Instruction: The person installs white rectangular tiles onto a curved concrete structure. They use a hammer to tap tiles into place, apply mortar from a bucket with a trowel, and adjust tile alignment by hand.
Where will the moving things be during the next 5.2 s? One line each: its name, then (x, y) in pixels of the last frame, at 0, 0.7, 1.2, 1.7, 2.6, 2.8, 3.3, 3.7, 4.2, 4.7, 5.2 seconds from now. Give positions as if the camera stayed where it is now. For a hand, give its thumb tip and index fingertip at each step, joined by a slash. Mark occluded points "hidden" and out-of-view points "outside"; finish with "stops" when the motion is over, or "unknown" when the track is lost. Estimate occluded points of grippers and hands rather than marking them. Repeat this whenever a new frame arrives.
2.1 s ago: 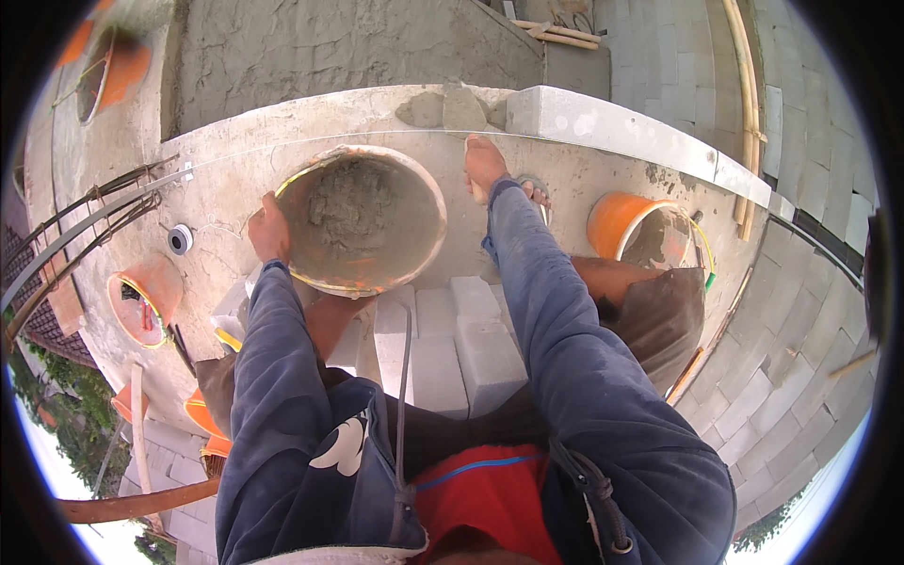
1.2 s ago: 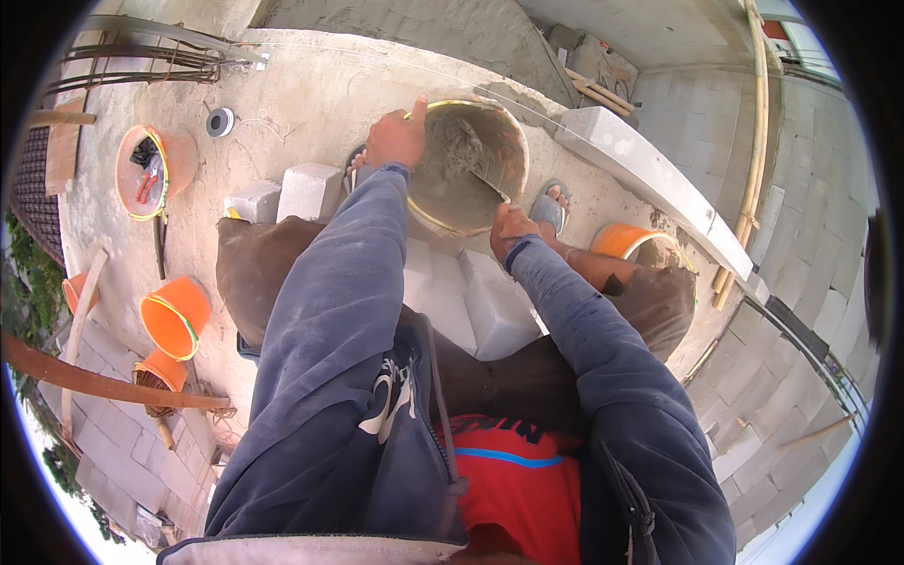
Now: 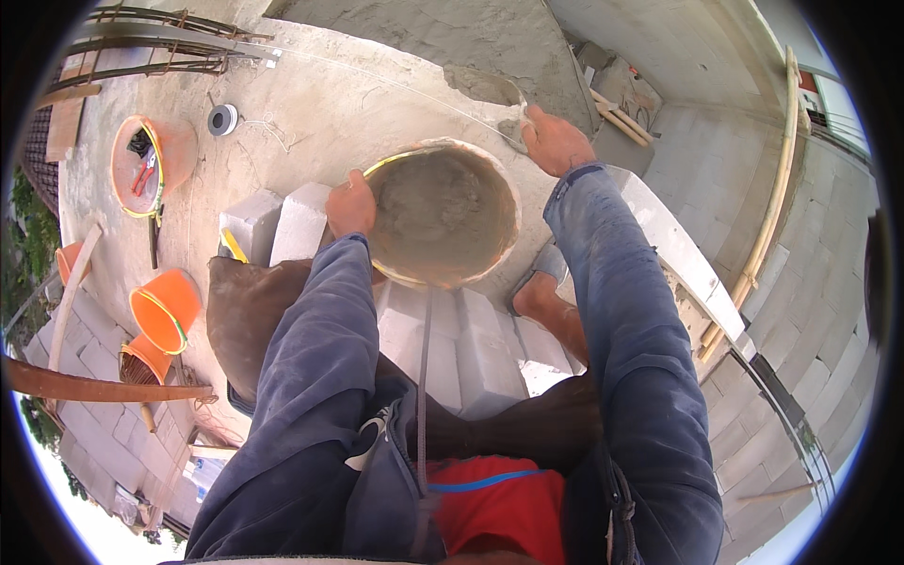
pale mortar bucket with yellow handle: (441, 215) (457, 220) (466, 218) (436, 215) (450, 222) (460, 213) (464, 217) (468, 213) (433, 210) (438, 206) (472, 216)
wooden-handled trowel: (492, 90) (493, 191) (429, 239) (484, 163) (474, 194) (444, 221) (471, 252) (436, 252) (510, 171) (623, 162) (500, 218)
left hand: (351, 172)/(355, 189) (386, 163)/(385, 180) (405, 154)/(401, 173) (353, 170)/(358, 184) (372, 173)/(376, 188) (394, 159)/(394, 174) (411, 150)/(408, 163) (401, 150)/(398, 165) (358, 156)/(359, 174) (361, 152)/(363, 172) (417, 149)/(413, 167)
right hand: (532, 129)/(535, 122) (516, 237)/(520, 220) (440, 272)/(446, 266) (523, 211)/(519, 207) (501, 231)/(503, 213) (481, 255)/(483, 239) (508, 279)/(509, 265) (461, 287)/(464, 279) (558, 219)/(550, 215) (629, 207)/(638, 197) (513, 262)/(519, 252)

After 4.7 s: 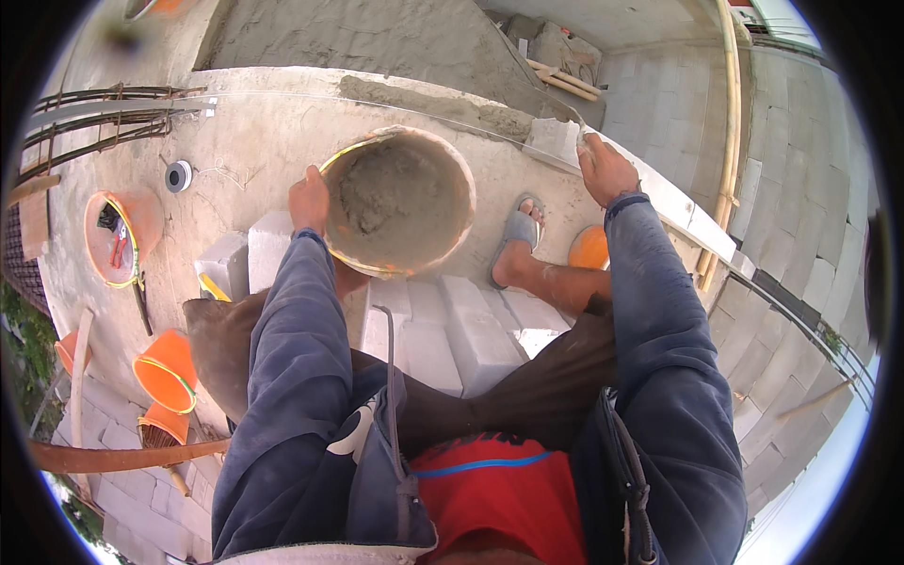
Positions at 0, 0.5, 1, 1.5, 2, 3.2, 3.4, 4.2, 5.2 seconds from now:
pale mortar bucket with yellow handle: (397, 201) (430, 200) (416, 199) (403, 209) (407, 216) (393, 233) (390, 233) stops
wooden-handled trowel: (564, 112) (457, 195) (395, 233) (328, 60) (387, 125) (423, 114) (443, 120) (451, 116) (465, 121)
left hand: (312, 167)/(320, 186) (361, 149)/(363, 168) (327, 164)/(336, 180) (317, 182)/(327, 196) (320, 205)/(331, 213) (300, 222)/(310, 235) (297, 221)/(308, 234) stops
right hand: (581, 152)/(588, 141) (480, 234)/(484, 223) (430, 252)/(433, 261) (370, 92)/(379, 76) (445, 156)/(449, 139) (443, 137)/(445, 141) (461, 145)/(460, 158) (470, 143)/(470, 153) (472, 155)/(455, 163)

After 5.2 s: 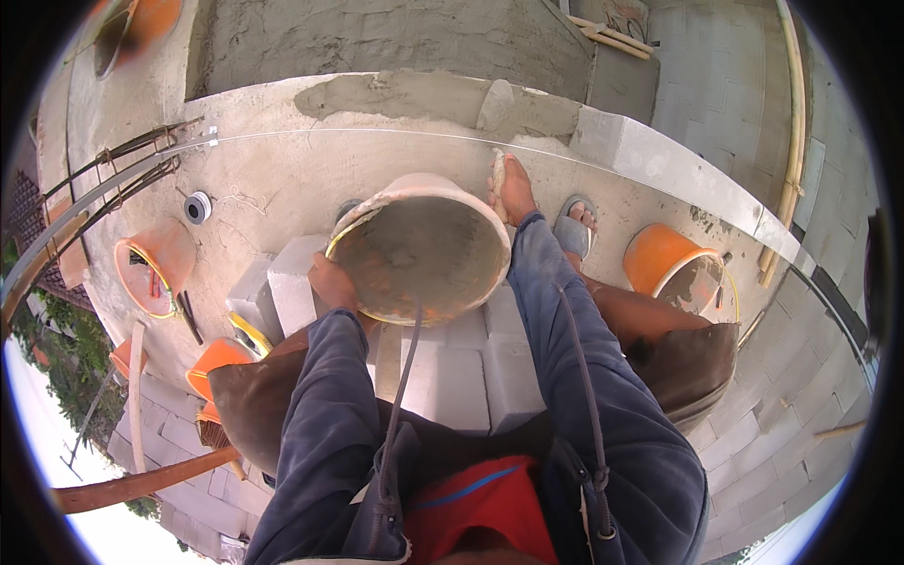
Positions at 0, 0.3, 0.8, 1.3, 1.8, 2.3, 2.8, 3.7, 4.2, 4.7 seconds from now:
pale mortar bucket with yellow handle: (420, 253) (426, 254) (422, 257) (427, 252) (429, 251) (429, 239) (427, 251) (429, 222) (393, 213) (429, 273)
wooden-handled trowel: (497, 114) (385, 99) (362, 103) (426, 104) (521, 140) (461, 122) (423, 114) (471, 251) (454, 270) (578, 232)
left hand: (320, 253)/(332, 258) (326, 257)/(332, 264) (327, 253)/(341, 258) (328, 248)/(342, 248) (328, 245)/(345, 245) (326, 237)/(340, 238) (328, 243)/(341, 236) (327, 217)/(340, 227) (302, 203)/(303, 220) (387, 223)/(388, 239)
right hand: (509, 156)/(490, 164) (410, 120)/(411, 138) (385, 121)/(399, 132) (452, 131)/(461, 142) (539, 170)/(542, 179) (491, 157)/(501, 143) (452, 137)/(461, 123) (533, 309)/(535, 281) (547, 338)/(552, 294) (590, 296)/(604, 264)

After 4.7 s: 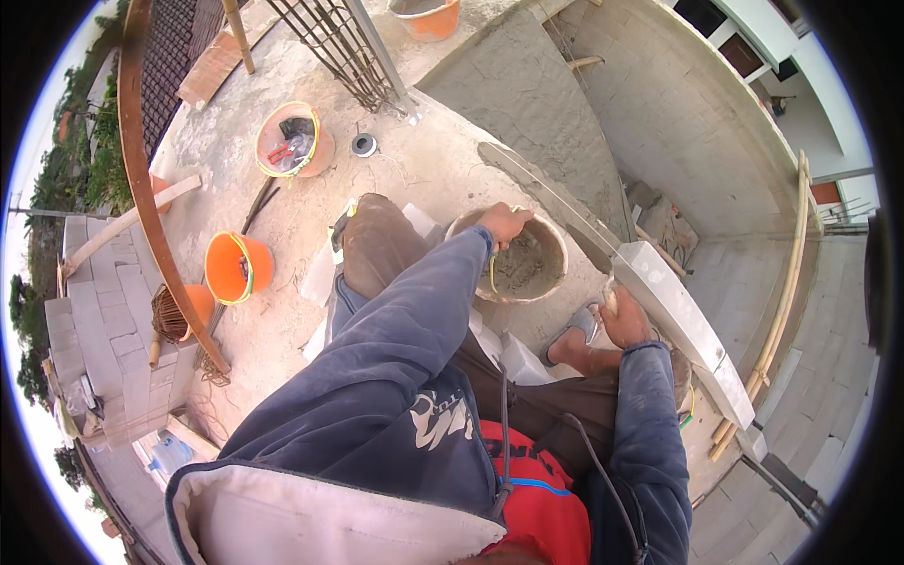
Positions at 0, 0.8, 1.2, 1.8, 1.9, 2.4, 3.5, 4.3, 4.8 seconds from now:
pale mortar bucket with yellow handle: (514, 256) (266, 175) (250, 238) (282, 255) (281, 256) hidden hidden hidden hidden
wooden-handled trowel: (605, 263) (765, 323) (735, 359) (688, 411) (670, 427) (715, 401) (580, 137) (507, 197) (507, 244)
orange mortar bucket with green handle grip: (653, 384) (653, 384) (653, 384) (653, 384) (653, 384) (653, 381) (495, 187) (483, 221) (473, 247)
left hand: (519, 208)/(502, 227) (229, 120)/(231, 117) (223, 191)/(216, 199) (244, 239)/(242, 230) (241, 235)/(233, 227) (310, 171)/(301, 154) (466, 103)/(452, 145) (456, 190)/(446, 193) (461, 201)/(450, 213)
right hand: (601, 306)/(612, 291) (732, 356)/(733, 344) (703, 389)/(701, 387) (654, 433)/(656, 435) (638, 439)/(640, 443) (690, 411)/(689, 407) (541, 197)/(533, 176) (473, 240)/(486, 234) (507, 288)/(516, 282)

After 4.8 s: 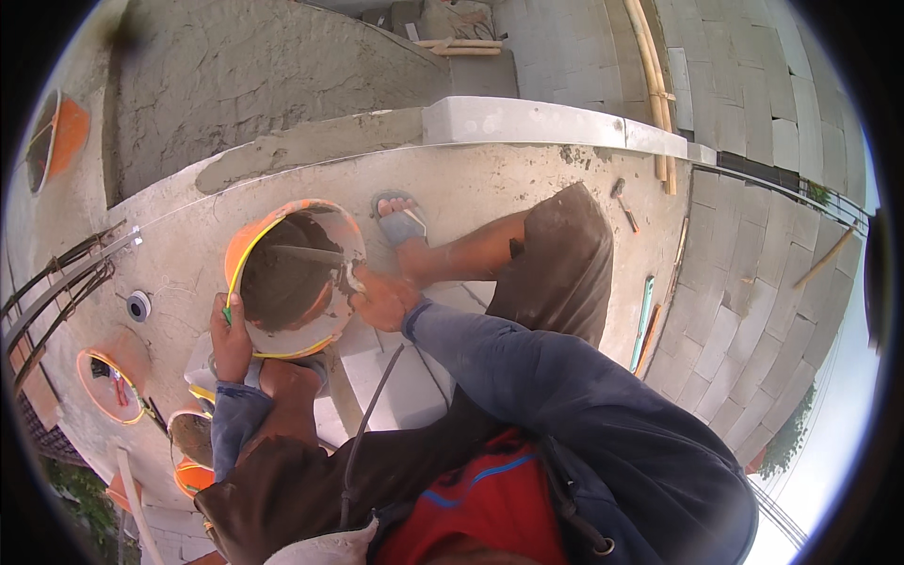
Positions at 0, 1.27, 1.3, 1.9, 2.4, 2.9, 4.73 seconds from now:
wooden-handled trowel: (314, 256) (308, 285) (309, 290) (293, 282) (246, 145) (350, 122) (319, 285)
left hand: (232, 294)/(240, 309) (230, 272)/(237, 282) (230, 271)/(238, 283) (218, 275)/(235, 281) (227, 274)/(240, 278) (221, 275)/(234, 277) (228, 280)/(244, 282)
right hand: (358, 298)/(360, 276) (347, 295)/(346, 277) (348, 298)/(347, 280) (334, 264)/(346, 277) (276, 144)/(285, 127) (383, 128)/(393, 116) (353, 276)/(350, 262)

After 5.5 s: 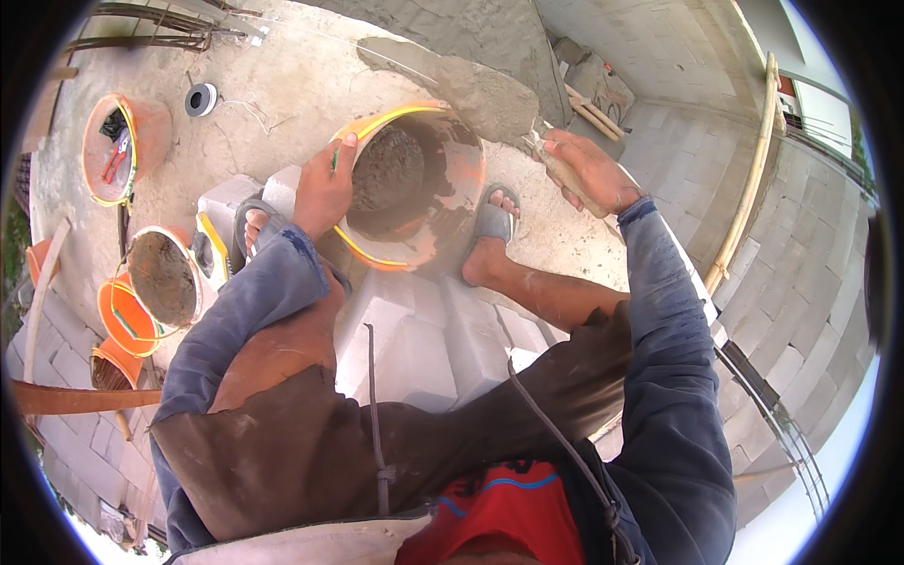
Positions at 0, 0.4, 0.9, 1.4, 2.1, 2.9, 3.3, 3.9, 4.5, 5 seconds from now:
wooden-handled trowel: (493, 105) (549, 133) (520, 104) (562, 143) (603, 182) (628, 194) (499, 193) (390, 223) (606, 174) (601, 183)
right hand: (552, 139)/(543, 149) (575, 146)/(583, 143) (560, 135)/(559, 120) (605, 164)/(598, 151) (646, 212)/(638, 196) (664, 206)/(673, 226) (564, 242)/(561, 214) (424, 253)/(425, 240) (663, 212)/(654, 201) (642, 220)/(636, 204)

